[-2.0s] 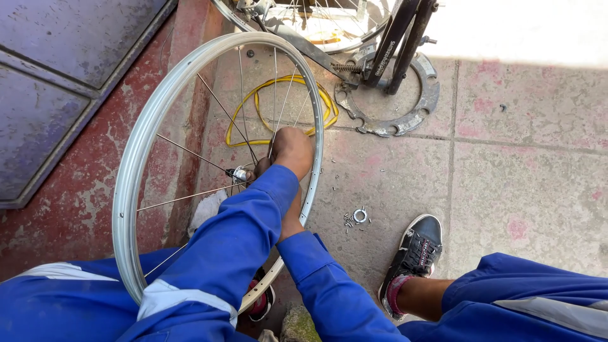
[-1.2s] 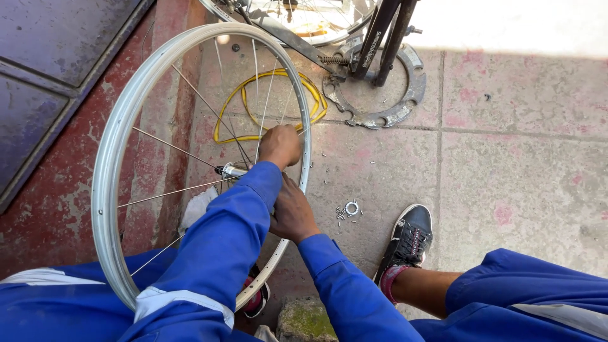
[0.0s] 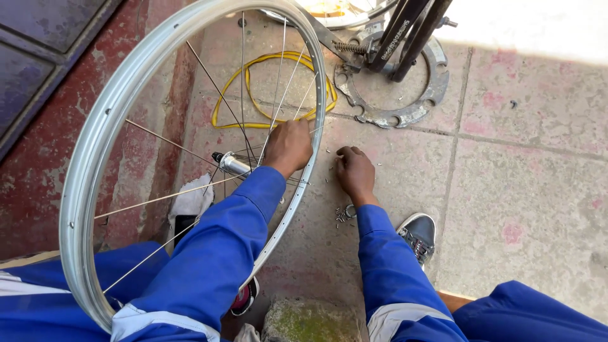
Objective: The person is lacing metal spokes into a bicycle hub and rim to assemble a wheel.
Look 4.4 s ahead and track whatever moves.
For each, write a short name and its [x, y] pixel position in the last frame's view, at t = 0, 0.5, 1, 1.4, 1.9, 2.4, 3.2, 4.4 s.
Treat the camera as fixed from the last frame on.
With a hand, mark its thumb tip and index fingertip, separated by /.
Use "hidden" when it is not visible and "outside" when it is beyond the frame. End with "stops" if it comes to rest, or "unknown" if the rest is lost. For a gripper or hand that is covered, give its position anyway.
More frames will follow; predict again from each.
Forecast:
silver bicycle wheel with hub and spokes: [198, 163] [189, 170] [186, 171] [186, 174] [184, 177] [183, 182] [227, 166] [182, 274]
small metal spoke nipple: [327, 180] [327, 180] [327, 140] [327, 103] [328, 103] hidden hidden hidden
left hand: [299, 134]/[301, 135] [294, 137]/[296, 136] [294, 139]/[295, 137] [297, 138]/[299, 136] [295, 140]/[298, 139] [295, 143]/[299, 142] [313, 146]/[325, 130] [233, 255]/[240, 253]
right hand: [339, 161]/[340, 155] [337, 175]/[334, 172] [324, 171]/[327, 171] [331, 103]/[330, 103] [329, 109]/[326, 106] [331, 113]/[326, 110] [374, 95]/[377, 89] [215, 284]/[225, 293]

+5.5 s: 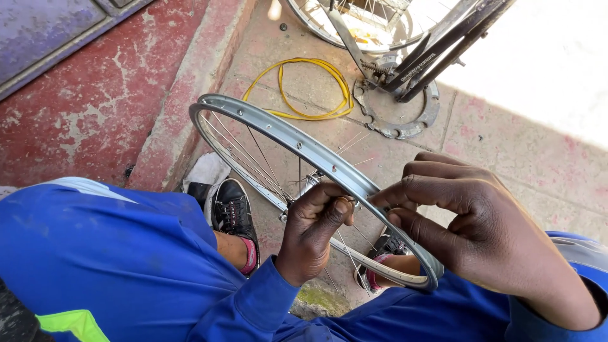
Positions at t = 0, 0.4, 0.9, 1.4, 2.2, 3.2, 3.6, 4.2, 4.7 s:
silver bicycle wheel with hub and spokes: [315, 192] [316, 189] [317, 189] [314, 189] [319, 189] [320, 190] [310, 185] [301, 184] [303, 178]
left hand: [347, 206]/[354, 202] [346, 208]/[351, 199] [347, 209]/[354, 204] [350, 209]/[357, 204] [354, 210]/[361, 202] [358, 209]/[363, 208] [368, 203]/[378, 198] [370, 200]/[379, 195] [375, 185]/[387, 178]
right hand: [388, 220]/[375, 213] [420, 228]/[403, 221] [412, 237]/[404, 229] [395, 218]/[389, 209] [390, 210]/[384, 203] [389, 208]/[392, 201] [396, 197]/[390, 195] [395, 225]/[397, 201] [404, 189]/[410, 178]

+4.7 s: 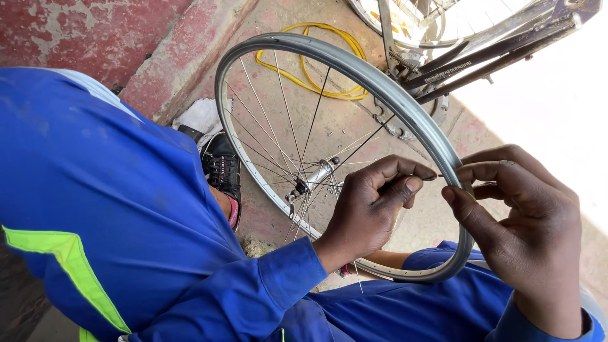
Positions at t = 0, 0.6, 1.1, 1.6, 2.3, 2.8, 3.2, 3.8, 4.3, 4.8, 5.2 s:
silver bicycle wheel with hub and spokes: [340, 160] [342, 159] [344, 158] [340, 160] [336, 162] [341, 160] [337, 165] [337, 165] [344, 164] [359, 166] [368, 175]
left hand: [415, 187]/[430, 183] [418, 184]/[429, 179] [419, 183]/[433, 180] [416, 180]/[435, 177] [418, 179]/[437, 177] [421, 179]/[432, 178] [423, 174]/[430, 171] [424, 179]/[428, 166] [427, 174]/[432, 175] [431, 172]/[436, 176] [433, 182]/[435, 188]
right hand: [446, 199]/[457, 189] [441, 195]/[452, 187] [442, 192]/[453, 184] [444, 190]/[453, 182] [444, 190]/[453, 179] [435, 194]/[442, 184] [431, 185]/[441, 180] [427, 183]/[442, 182] [442, 190]/[472, 182] [375, 206]/[366, 193] [356, 201]/[360, 204]

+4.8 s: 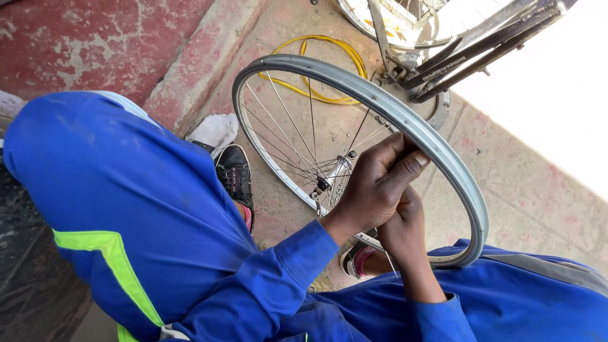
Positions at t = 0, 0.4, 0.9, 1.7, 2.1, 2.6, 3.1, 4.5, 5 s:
silver bicycle wheel with hub and spokes: [359, 161] [368, 169] [368, 178] [378, 184] [379, 187] stops
small metal spoke nipple: hidden hidden [427, 171] [429, 175] [424, 183] [425, 180] [425, 183] [420, 185] [418, 184]
left hand: [424, 158]/[429, 162] [428, 167]/[431, 173] [418, 175]/[424, 186] [423, 187]/[419, 181] [423, 183]/[420, 199] [420, 185]/[421, 186] [421, 191]/[419, 195] [417, 191]/[416, 199] [416, 186]/[415, 202]
right hand: [378, 198]/[368, 187] [359, 195]/[363, 198] [354, 198]/[356, 211] [369, 189]/[358, 206] [367, 193]/[356, 206] [371, 192]/[359, 208] [371, 194]/[358, 209] [372, 195]/[357, 205] [369, 199]/[355, 207]

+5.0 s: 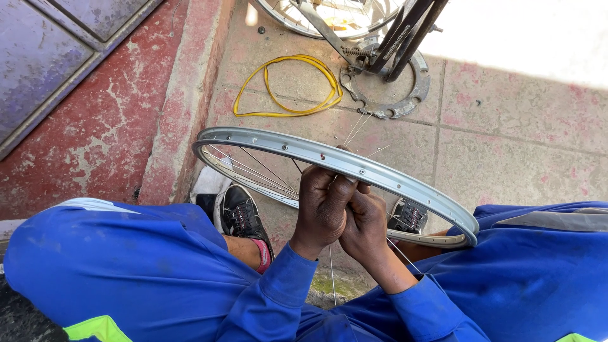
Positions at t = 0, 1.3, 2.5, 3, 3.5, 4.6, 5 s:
silver bicycle wheel with hub and spokes: [336, 187] [339, 188] [324, 183] [312, 173] [316, 170] [320, 167] [332, 161]
small metal spoke nipple: [362, 172] [362, 173] [357, 166] [360, 141] [365, 142] [366, 137] hidden
left hand: [357, 175]/[369, 189] [358, 184]/[363, 186] [344, 176]/[349, 169] [344, 166]/[354, 157] [349, 164]/[360, 158] [354, 165]/[366, 161] [327, 172]/[298, 133]
right hand: [339, 196]/[330, 208] [342, 191]/[330, 205] [377, 204]/[397, 163] [372, 160]/[388, 147] [374, 160]/[389, 142] [378, 154]/[392, 140] [368, 159]/[372, 139]

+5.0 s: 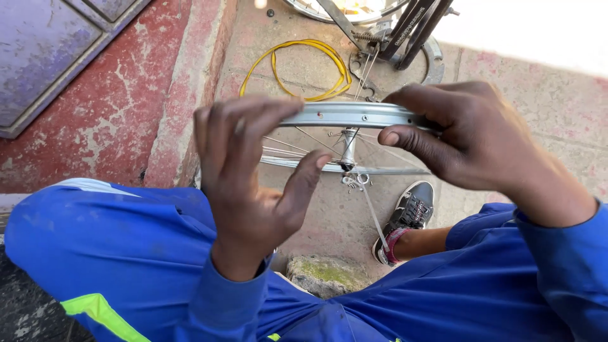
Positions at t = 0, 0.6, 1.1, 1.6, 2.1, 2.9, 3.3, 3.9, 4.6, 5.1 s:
silver bicycle wheel with hub and spokes: [342, 141] [336, 109] [343, 113] [359, 105] [347, 131] [362, 118] [364, 104] [345, 112] [348, 109] [351, 119]
left hand: [337, 148]/[308, 106] [312, 79]/[295, 68] [335, 82]/[317, 79] [312, 81]/[313, 57] [322, 20]/outside [355, 158]/[345, 155] [338, 136]/[326, 143] [338, 148]/[330, 147] [335, 139]/[327, 148] [334, 136]/[324, 151]
right hand: [379, 138]/[385, 119] [382, 134]/[396, 114] [352, 164]/[358, 153] [345, 160]/[354, 143] [353, 178]/[354, 174] [389, 124]/[386, 125] [374, 104]/[373, 95] [380, 122]/[385, 123] [355, 155]/[356, 158] [333, 162]/[341, 164]

